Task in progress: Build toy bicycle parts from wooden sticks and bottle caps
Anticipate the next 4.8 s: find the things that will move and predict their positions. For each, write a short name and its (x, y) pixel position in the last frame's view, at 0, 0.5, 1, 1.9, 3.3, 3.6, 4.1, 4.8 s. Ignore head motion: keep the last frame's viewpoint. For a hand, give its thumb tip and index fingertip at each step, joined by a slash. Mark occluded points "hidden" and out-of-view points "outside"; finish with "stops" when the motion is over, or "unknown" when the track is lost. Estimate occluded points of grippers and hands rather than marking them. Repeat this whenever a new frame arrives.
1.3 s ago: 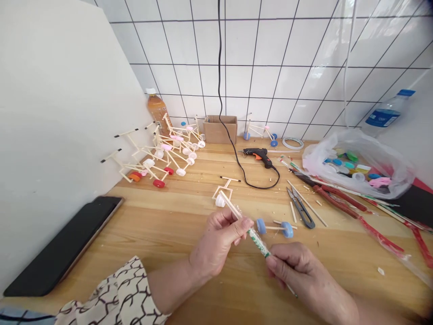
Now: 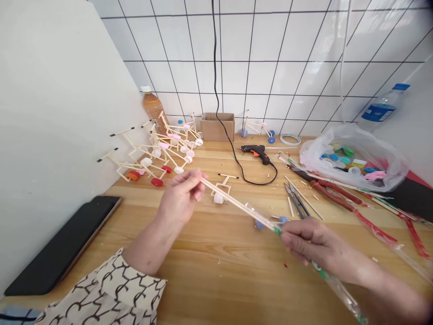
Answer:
pair of wooden chopsticks: (235, 202) (229, 182) (237, 184) (249, 210) (262, 214) (254, 221) (249, 235) (246, 218)
clear chopstick wrapper with green print: (308, 257) (351, 223) (334, 221) (330, 218) stops
left hand: (203, 170)/(203, 177) (193, 165)/(194, 169) (203, 168)/(203, 172) (221, 181)/(220, 189) (236, 205)/(240, 210) (252, 237)/(253, 234) (249, 235)/(254, 235) (248, 229)/(251, 231)
right hand: (280, 236)/(303, 261) (330, 194)/(341, 210) (329, 200)/(325, 198) (284, 240)/(285, 253) (251, 231)/(250, 240) (250, 238)/(246, 246) (251, 238)/(247, 250) (281, 213)/(274, 209)

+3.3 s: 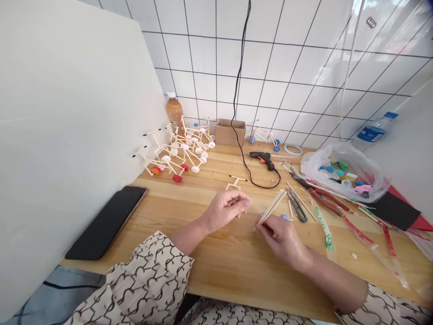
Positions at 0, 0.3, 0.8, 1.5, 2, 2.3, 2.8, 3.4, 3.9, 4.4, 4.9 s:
pair of wooden chopsticks: (271, 210) (265, 215) (261, 224) (261, 210) (257, 214) (250, 220) (250, 215) (252, 205) stops
stick axle with two blue bottle-cap wheels: (276, 219) (276, 219) (276, 219) (276, 219) (275, 220) (276, 217) (274, 220) (267, 222) stops
left hand: (252, 202)/(254, 206) (263, 227)/(262, 225) (260, 226)/(265, 226) (259, 221)/(261, 223) (257, 219)/(248, 226) (248, 223)/(245, 231) (252, 219)/(249, 220) (263, 225)/(263, 213) (261, 226)/(262, 215) (260, 227)/(260, 213) (263, 228)/(263, 217)
right hand: (260, 224)/(259, 231) (259, 229)/(254, 235) (259, 230)/(255, 239) (283, 212)/(278, 208) (285, 225)/(279, 221) (284, 223)/(280, 222) (282, 225)/(280, 227) (273, 224)/(270, 232) (272, 223)/(267, 230) (271, 223)/(269, 230) (268, 222)/(268, 235)

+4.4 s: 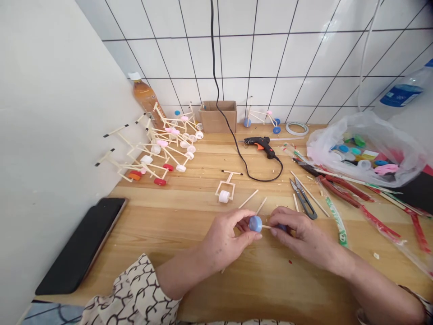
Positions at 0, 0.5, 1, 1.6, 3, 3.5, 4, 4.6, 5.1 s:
stick axle with two blue bottle-cap wheels: (268, 227) (268, 231) (268, 235) (267, 225) (278, 232) (279, 236) (279, 236) (272, 237) (268, 245)
left hand: (259, 236)/(258, 218) (261, 239)/(261, 224) (261, 241)/(263, 228) (258, 232)/(258, 219) (259, 242)/(264, 228) (257, 239)/(260, 229) (256, 237)/(257, 230) (268, 247)/(272, 226) (266, 245)/(274, 250)
right hand: (272, 228)/(270, 237) (268, 230)/(269, 244) (267, 233)/(278, 249) (278, 235)/(269, 225) (293, 240)/(285, 238) (303, 241)/(290, 227) (303, 249)/(289, 232) (290, 248)/(282, 237) (283, 266)/(274, 251)

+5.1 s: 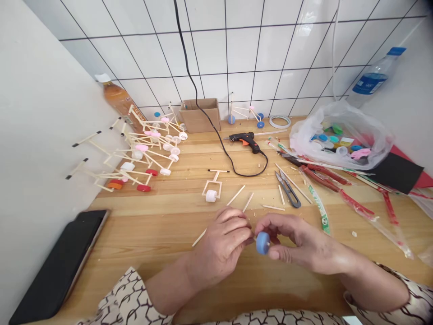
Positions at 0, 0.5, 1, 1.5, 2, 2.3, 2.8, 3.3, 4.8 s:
stick axle with two blue bottle-cap wheels: (254, 237) (254, 240) (253, 236) (255, 233) (266, 212) (266, 211) (264, 220) (262, 232) (263, 226)
left hand: (251, 239)/(259, 242) (247, 240)/(257, 246) (244, 235)/(254, 242) (249, 238)/(254, 239) (238, 220)/(244, 209) (236, 220)/(241, 214) (249, 229)/(249, 209) (254, 232)/(257, 229) (252, 234)/(254, 217)
right hand: (267, 257)/(259, 243) (263, 251)/(259, 248) (267, 250)/(255, 237) (267, 239)/(256, 239) (277, 219)/(269, 210) (275, 219)/(268, 212) (266, 218)/(263, 225) (260, 228)/(258, 239) (265, 225)/(264, 236)

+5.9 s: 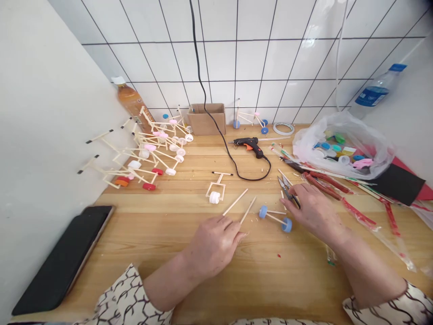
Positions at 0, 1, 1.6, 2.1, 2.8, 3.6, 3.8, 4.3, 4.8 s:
pair of wooden chopsticks: (234, 218) (234, 218) (232, 218) (232, 220) (228, 226) stops
stick fork and handlebar with white wheel: (217, 187) (217, 187) (217, 187) (217, 187) (219, 184) (223, 194) (226, 195) (239, 199) (232, 178)
left hand: (243, 232)/(239, 239) (239, 228)/(225, 229) (235, 237)/(229, 229) (224, 231)/(230, 235) (218, 196)/(213, 179) (216, 207)/(219, 189) (221, 210)/(222, 192) (238, 216)/(232, 196) (221, 198)/(213, 176)
right hand: (284, 198)/(289, 197) (288, 197)/(290, 196) (286, 197)/(289, 197) (285, 196)/(289, 199) (284, 196)/(288, 198) (285, 196)/(288, 198) (285, 196)/(289, 197) (270, 198)/(264, 197) (246, 175)/(247, 184)

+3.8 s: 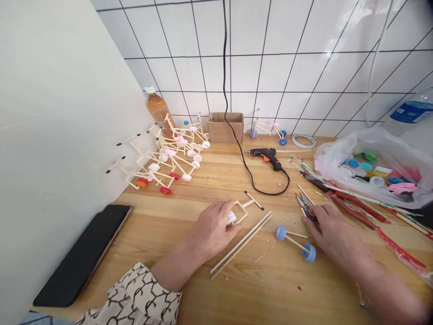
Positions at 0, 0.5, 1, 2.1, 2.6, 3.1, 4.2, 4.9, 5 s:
stick fork and handlebar with white wheel: (242, 209) (258, 216) (251, 192) (244, 198) (245, 197) (247, 200) (248, 204) stops
left hand: (235, 223)/(238, 204) (256, 235)/(252, 213) (239, 213)/(233, 189) (241, 198)/(241, 188) (243, 198)/(245, 200) (246, 202)/(250, 200) (243, 205)/(247, 212) stops
right hand: (306, 216)/(310, 218) (293, 220)/(284, 216) (268, 191)/(267, 201) (259, 191)/(253, 195) (252, 195)/(250, 190) (248, 198)/(251, 204) stops

